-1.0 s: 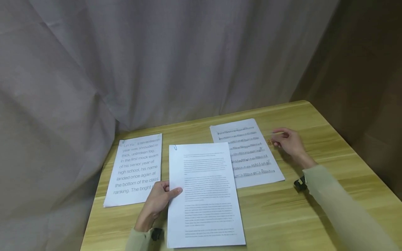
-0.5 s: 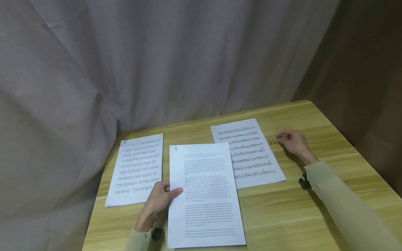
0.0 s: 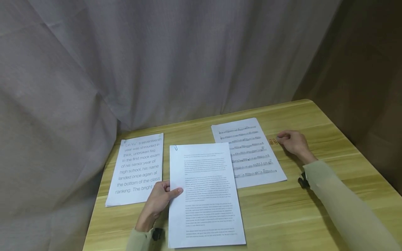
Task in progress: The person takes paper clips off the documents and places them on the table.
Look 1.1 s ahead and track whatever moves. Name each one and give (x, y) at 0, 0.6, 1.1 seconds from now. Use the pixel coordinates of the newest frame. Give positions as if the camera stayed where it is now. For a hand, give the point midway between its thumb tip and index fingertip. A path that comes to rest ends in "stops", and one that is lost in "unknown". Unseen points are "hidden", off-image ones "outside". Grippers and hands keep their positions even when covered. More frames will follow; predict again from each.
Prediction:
right hand: (283, 137) (286, 128) (237, 132)

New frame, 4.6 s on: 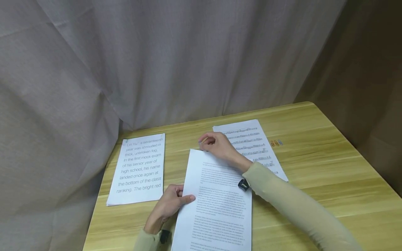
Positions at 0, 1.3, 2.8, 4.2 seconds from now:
small-print document: (215, 200) (211, 199) (201, 189) (189, 165)
dark blue paper clip: (200, 144) (256, 138) (283, 140) (284, 141)
left hand: (203, 194) (198, 191) (188, 185) (177, 162)
right hand: (206, 144) (261, 137) (289, 138) (285, 150)

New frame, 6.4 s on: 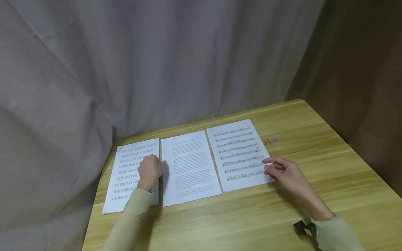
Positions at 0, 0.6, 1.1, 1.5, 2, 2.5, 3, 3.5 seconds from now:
large-print document: (132, 174) (132, 174) (132, 174) (131, 172) (131, 172) (126, 172) (117, 166) (144, 169)
left hand: (168, 165) (130, 168) (123, 171) (121, 170) (122, 174) (115, 171) (104, 169) (131, 172)
right hand: (269, 164) (224, 181) (197, 195) (199, 196) (201, 197) (207, 196) (216, 193) (222, 178)

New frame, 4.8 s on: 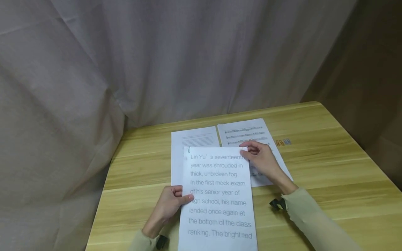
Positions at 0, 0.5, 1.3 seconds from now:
yellow paper clip: (243, 149) (245, 151) (253, 145)
right hand: (246, 149) (249, 151) (259, 146)

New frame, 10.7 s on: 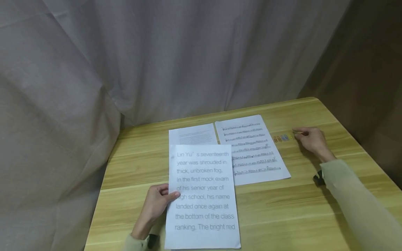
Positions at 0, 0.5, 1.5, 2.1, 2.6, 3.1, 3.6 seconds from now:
large-print document: (202, 193) (194, 190) (170, 180) (146, 170) (138, 168) stops
left hand: (187, 190) (179, 189) (156, 179) (133, 170) (126, 167) stops
right hand: (300, 131) (300, 134) (299, 134) (294, 146) (295, 151) (295, 153) (296, 155)

